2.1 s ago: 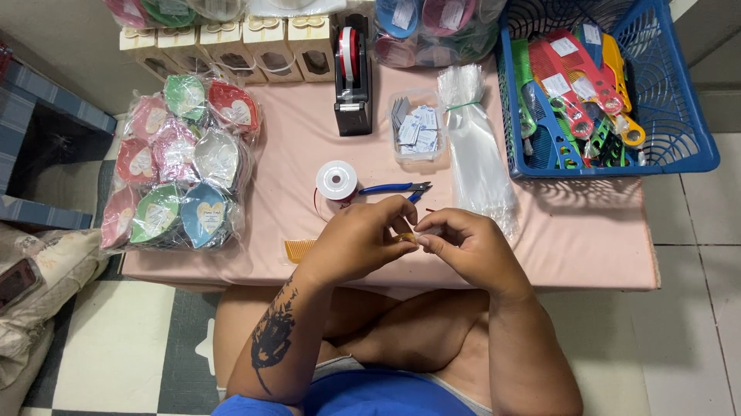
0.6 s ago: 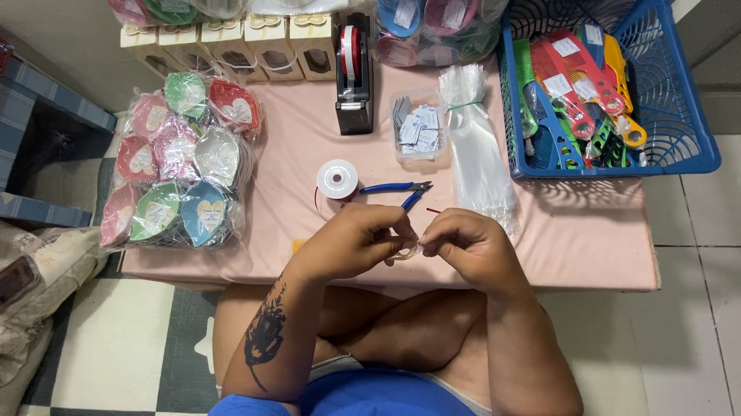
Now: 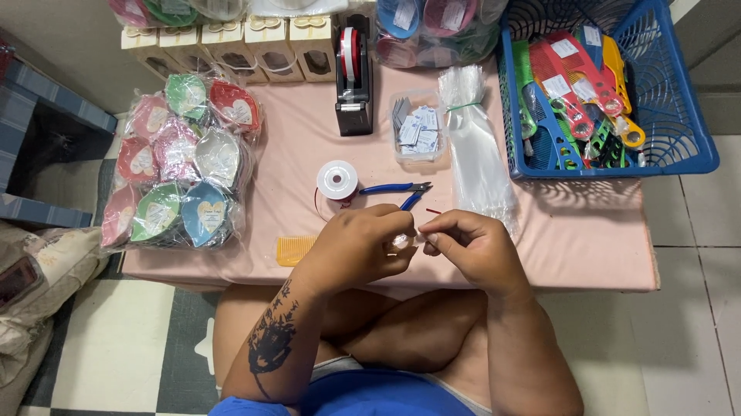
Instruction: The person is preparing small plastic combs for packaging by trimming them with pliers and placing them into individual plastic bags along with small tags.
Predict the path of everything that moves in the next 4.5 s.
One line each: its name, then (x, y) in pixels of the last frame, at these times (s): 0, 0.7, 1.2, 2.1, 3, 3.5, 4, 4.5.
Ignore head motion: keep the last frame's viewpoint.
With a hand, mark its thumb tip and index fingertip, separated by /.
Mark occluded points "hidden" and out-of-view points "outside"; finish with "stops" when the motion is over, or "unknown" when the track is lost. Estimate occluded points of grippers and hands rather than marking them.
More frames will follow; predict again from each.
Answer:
left hand: (403, 249)/(408, 236) (405, 260)/(404, 247) (406, 266)/(405, 251) (401, 245)/(400, 233) (391, 253)/(387, 246) (389, 242)/(383, 247) (398, 250)/(397, 235) (404, 229)/(404, 227)
right hand: (430, 236)/(422, 228) (424, 245)/(416, 246) (421, 249)/(418, 251) (418, 234)/(414, 232) (412, 243)/(406, 242) (408, 240)/(406, 241) (408, 236)/(404, 239) (418, 216)/(412, 219)

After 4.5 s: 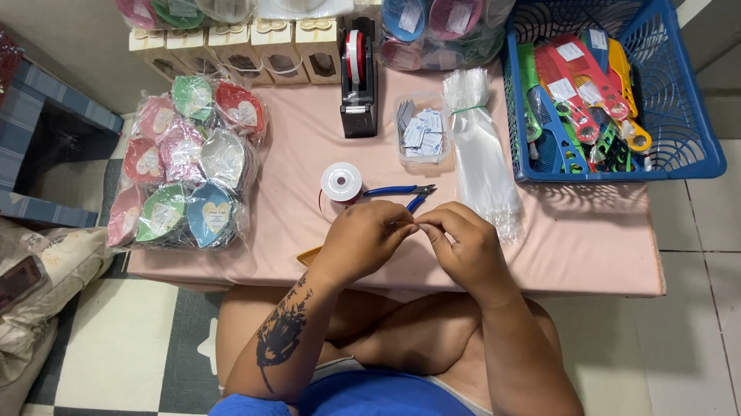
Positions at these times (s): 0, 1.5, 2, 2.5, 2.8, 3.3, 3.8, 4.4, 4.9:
yellow comb in clear bag with tag: (311, 255) (316, 246) (320, 247) hidden hidden hidden hidden (356, 270) (356, 271)
short red twist tie: hidden (433, 205) hidden hidden hidden hidden hidden (435, 233) (430, 234)
left hand: (409, 231)/(408, 229) (408, 208)/(410, 207) (422, 220)/(425, 219) (422, 230)/(425, 228) stops
right hand: (423, 219)/(416, 221) (442, 210)/(440, 208) (438, 214)/(439, 210) (435, 222)/(436, 218) (433, 230)/(433, 220) (438, 233)/(438, 222) (430, 234)/(432, 220) (431, 239)/(427, 228) (433, 231)/(431, 223)

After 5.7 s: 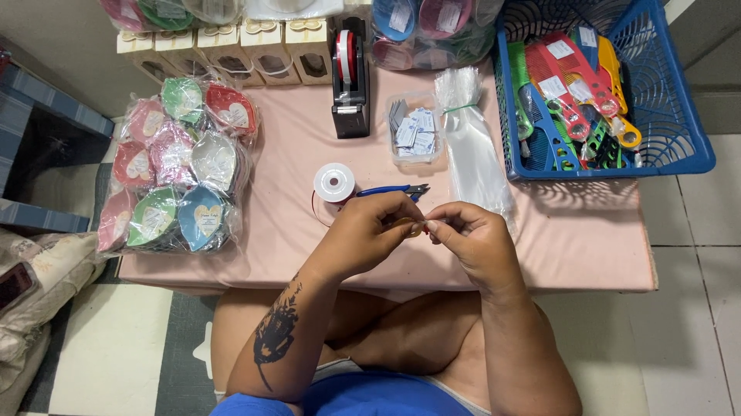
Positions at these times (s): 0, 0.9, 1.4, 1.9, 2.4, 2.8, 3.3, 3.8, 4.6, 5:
yellow comb in clear bag with tag: hidden (306, 245) (302, 258) (294, 263) (409, 249) (345, 278) (345, 277) (347, 252) (309, 246) (310, 252)
short red twist tie: (425, 226) (424, 234) (426, 236) (424, 240) (426, 244) (423, 254) (424, 251) (425, 246) (427, 236) (430, 232)
left hand: (414, 231)/(420, 223) (406, 229)/(411, 241) (412, 236)/(411, 234) (409, 243)/(410, 238) (414, 245)/(416, 240) (414, 251)/(413, 246) (416, 254)/(417, 244) (418, 254)/(416, 244) (417, 234)/(415, 233) (417, 235)/(415, 233)
right hand: (429, 224)/(429, 215) (431, 228)/(428, 224) (431, 233)/(430, 225) (428, 241)/(425, 232) (428, 241)/(425, 227) (423, 248)/(424, 249) (425, 242)/(425, 246) (429, 242)/(427, 245) (426, 240)/(434, 238) (430, 238)/(444, 235)

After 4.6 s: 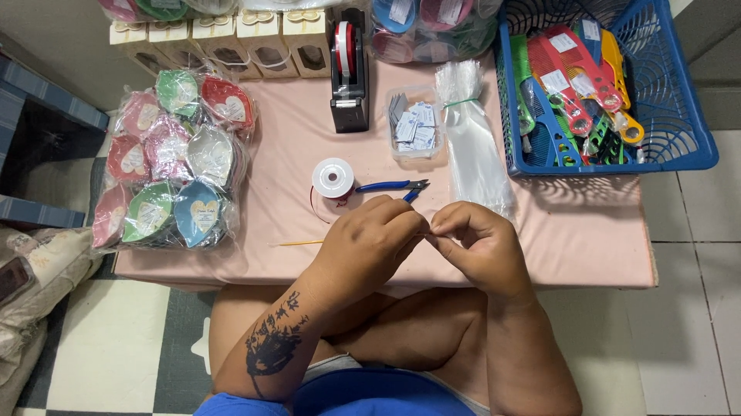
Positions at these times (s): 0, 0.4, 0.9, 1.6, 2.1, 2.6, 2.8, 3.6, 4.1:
yellow comb in clear bag with tag: (308, 243) (309, 248) (345, 245) (297, 252) (303, 245) (305, 232) (306, 229) (368, 194) (380, 200)
left hand: (418, 230)/(415, 230) (418, 231)/(416, 230) (411, 237)/(409, 229) (411, 230)/(406, 222) (411, 214)/(407, 220) (410, 209)/(400, 216) (410, 210)/(401, 215) (346, 199)/(332, 179) (333, 185)/(326, 174)
right hand: (427, 236)/(435, 234) (431, 234)/(445, 232) (428, 230)/(427, 236) (428, 222)/(424, 219) (427, 215)/(422, 215) (420, 212)/(421, 215) (417, 211)/(420, 216) (445, 202)/(450, 208) (481, 212)/(444, 187)

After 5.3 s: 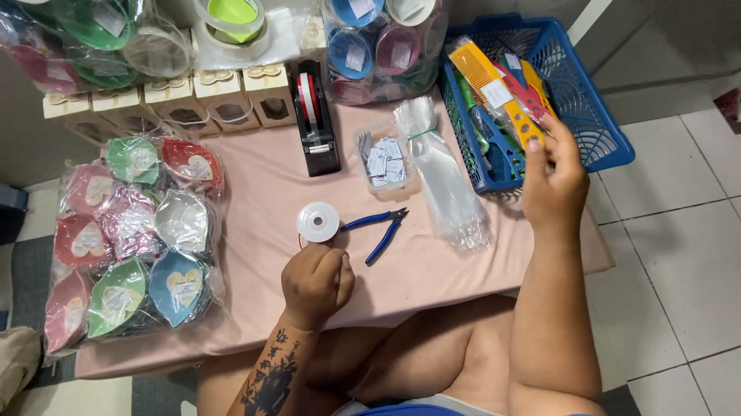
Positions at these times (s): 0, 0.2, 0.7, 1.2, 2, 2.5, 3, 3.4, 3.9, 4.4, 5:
yellow comb in clear bag with tag: (498, 95) (482, 104) stops
single clear plastic bag: hidden hidden hidden hidden hidden hidden hidden hidden (457, 186) (455, 188) (456, 215)
left hand: (342, 257)/(344, 262) (341, 257)/(341, 264) (355, 267)/(353, 271) (456, 241)/(454, 233) (430, 199)/(421, 167) (434, 204)/(420, 168) (433, 209)/(419, 166) (433, 211)/(413, 170) (425, 207)/(416, 163) (418, 207)/(414, 168) (416, 206)/(424, 157)
right hand: (533, 143)/(543, 118) (507, 157)/(516, 138) (445, 233)/(449, 214) (470, 210)/(464, 206) (464, 212)/(464, 214) (464, 212)/(464, 218) (460, 216)/(461, 220) (464, 213)/(461, 216) (465, 215)/(460, 216) (474, 213)/(468, 213) (493, 221)/(487, 223)

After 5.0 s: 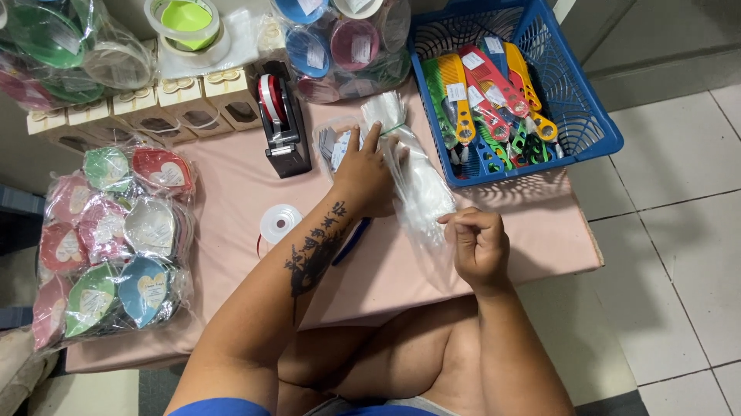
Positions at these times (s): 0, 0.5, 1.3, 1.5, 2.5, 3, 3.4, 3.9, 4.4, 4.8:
single clear plastic bag: (421, 214) (426, 223) (373, 312) (323, 236) (306, 240) (313, 245) (307, 243) (310, 238) (298, 145) (305, 156)
blue plastic comb: hidden hidden hidden hidden hidden hidden hidden (510, 82) (406, 164) (389, 174)
left hand: (393, 204)/(401, 153) (385, 181)/(398, 147) (370, 296)/(377, 285) (317, 259)/(325, 254) (318, 260)/(244, 236) (332, 252)/(339, 243) (349, 255)/(355, 244) (342, 248)/(350, 236) (298, 143)/(295, 141) (294, 153)/(292, 150)
right hand: (459, 220)/(455, 222) (480, 201)/(477, 202) (423, 211)/(434, 203) (438, 186)/(438, 159) (363, 239)/(363, 233) (442, 168)/(439, 156) (488, 158)/(503, 151) (535, 122)/(540, 121) (446, 199)/(439, 198) (431, 203)/(422, 206)

